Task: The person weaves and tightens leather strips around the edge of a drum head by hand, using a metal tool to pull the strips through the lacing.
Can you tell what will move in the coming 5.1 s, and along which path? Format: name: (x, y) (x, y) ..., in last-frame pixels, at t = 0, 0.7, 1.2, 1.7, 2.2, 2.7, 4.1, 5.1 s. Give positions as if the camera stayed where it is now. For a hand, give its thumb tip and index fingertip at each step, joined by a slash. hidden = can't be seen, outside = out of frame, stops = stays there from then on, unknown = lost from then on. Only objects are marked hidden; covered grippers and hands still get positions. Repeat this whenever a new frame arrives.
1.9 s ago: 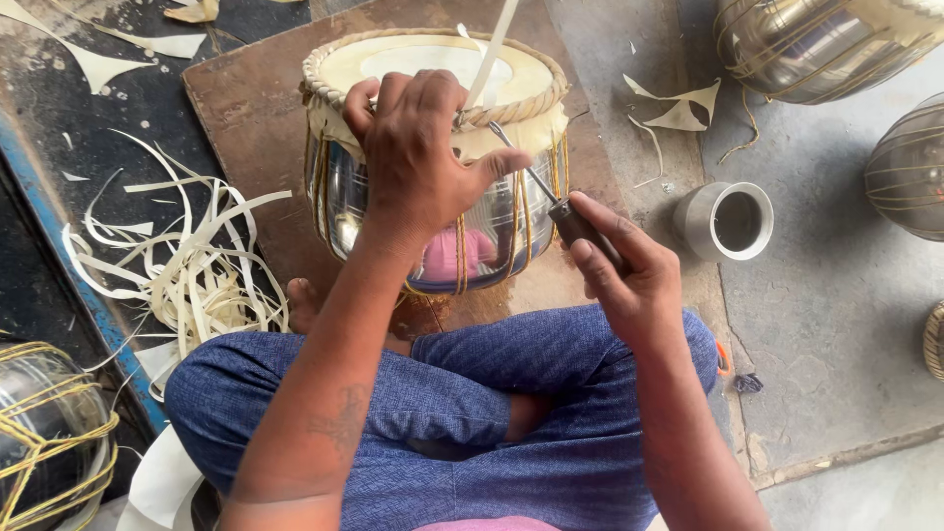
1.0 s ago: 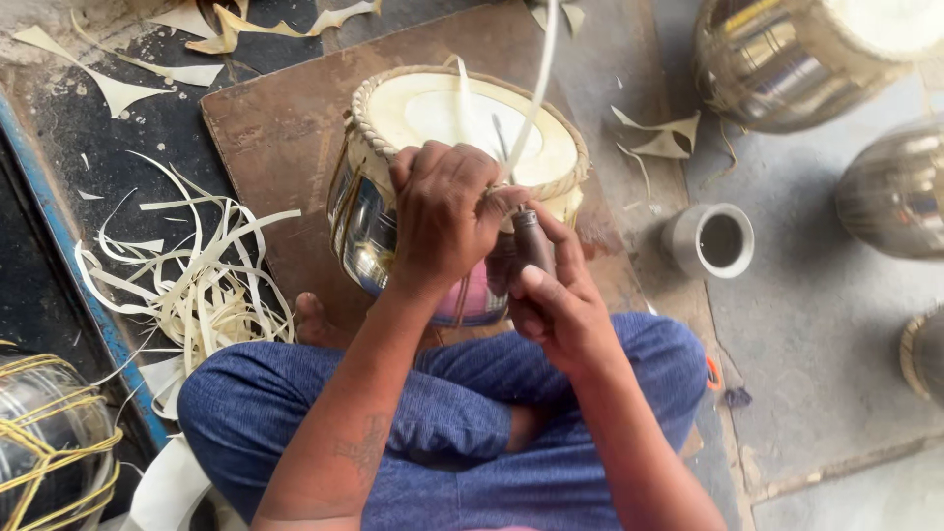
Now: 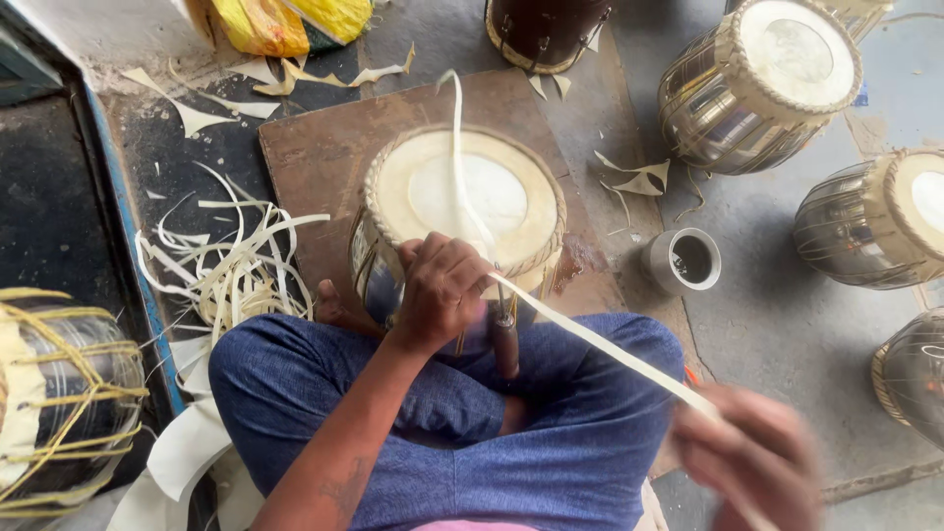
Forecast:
steel tabla drum with cream head: (460, 233) (473, 234) (472, 229) (471, 230) (469, 230) (466, 233) (429, 213) (447, 210)
metal awl with wooden handle: (504, 332) (504, 332) (516, 322) (508, 336) (507, 332) (509, 327) (586, 299) (530, 368)
cream leather strip: (605, 347) (474, 177) (491, 159) (489, 160) (493, 161) (484, 174) (504, 265) (507, 330)
left hand: (495, 271)/(489, 274) (518, 266)/(501, 246) (509, 250)/(500, 249) (505, 246)/(492, 244) (517, 254)/(498, 260) (515, 258)/(494, 262) (442, 221)/(441, 203) (462, 198)/(448, 184)
right hand: (680, 400)/(661, 397) (526, 263)/(511, 247) (501, 364)/(525, 335) (483, 376)/(500, 351) (486, 366)/(505, 349) (519, 274)/(527, 263) (559, 292)/(568, 283) (520, 381)/(537, 383)

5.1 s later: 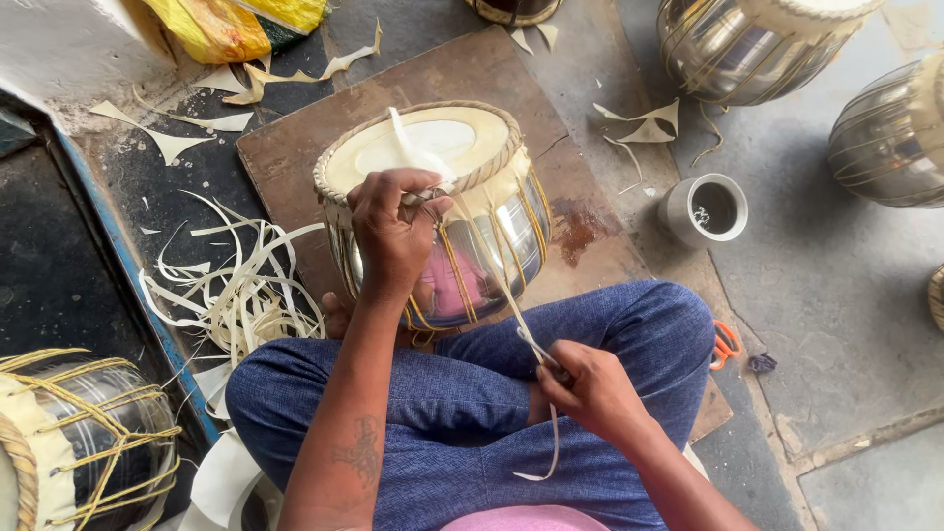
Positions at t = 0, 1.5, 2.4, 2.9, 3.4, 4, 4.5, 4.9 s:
steel tabla drum with cream head: (435, 214) (459, 218) (474, 231) (456, 238) (454, 237) (450, 235) (460, 238) (461, 236)
metal awl with wooden handle: (549, 360) (540, 295) (536, 304) (532, 324) (551, 352) stops
cream leather strip: (521, 324) (560, 370) (588, 408) stops
cream leather strip: (404, 145) (404, 145) (404, 145) (404, 145) (533, 281) (722, 360) (419, 214) (448, 201)
left hand: (450, 197)/(431, 186) (516, 239)/(464, 217) (530, 279)/(497, 269) (513, 277)/(491, 260) (499, 280)/(505, 274) (491, 260)/(473, 252) (495, 271)/(489, 271) (508, 281)/(501, 273)
right hand: (540, 375)/(558, 375) (548, 313)/(529, 279) (534, 327)/(532, 286) (516, 347)/(527, 305) (555, 270)/(526, 285) (750, 323)/(733, 310) (506, 286)/(497, 270) (553, 308)/(552, 292)

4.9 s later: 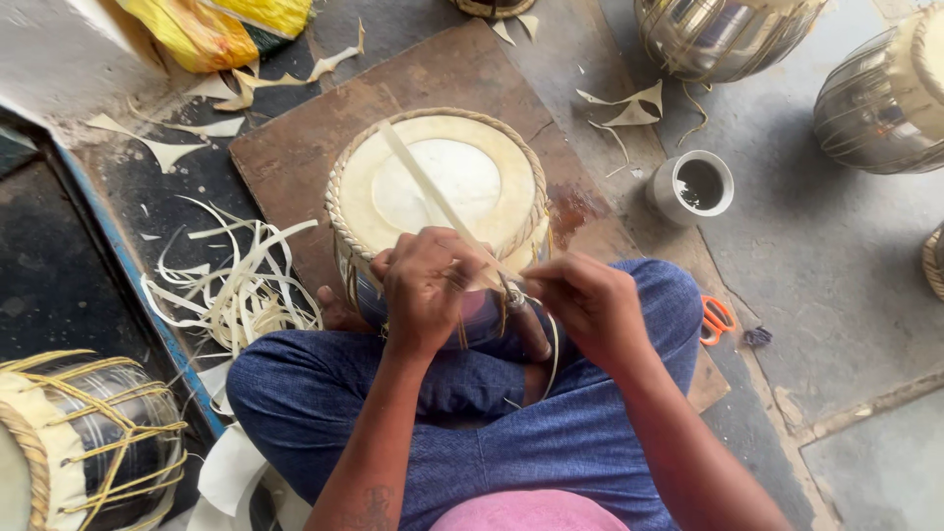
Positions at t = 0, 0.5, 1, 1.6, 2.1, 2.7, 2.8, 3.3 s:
steel tabla drum with cream head: (440, 221) (440, 222) (440, 222) (447, 221) (423, 208) (433, 206) (431, 211) (406, 208)
metal awl with wooden handle: (524, 314) (524, 314) (512, 322) (512, 322) (501, 289) (517, 258) (514, 261) (587, 352)
cream leather strip: (428, 189) (437, 117) (414, 115) (431, 116) (396, 81) (500, 323) (498, 330) (504, 323)
left hand: (485, 262)/(481, 257) (499, 271)/(489, 267) (487, 246)/(474, 250) (505, 250)/(497, 249) (462, 214)/(458, 199) (483, 251)/(477, 237) (484, 253)/(480, 239) (418, 196)/(398, 195)
right hand: (534, 289)/(533, 274) (509, 284)/(506, 233) (498, 361)/(524, 312) (495, 358)/(520, 306) (510, 322)/(509, 285) (488, 254)/(501, 250) (485, 258)/(498, 256) (569, 357)/(581, 356)

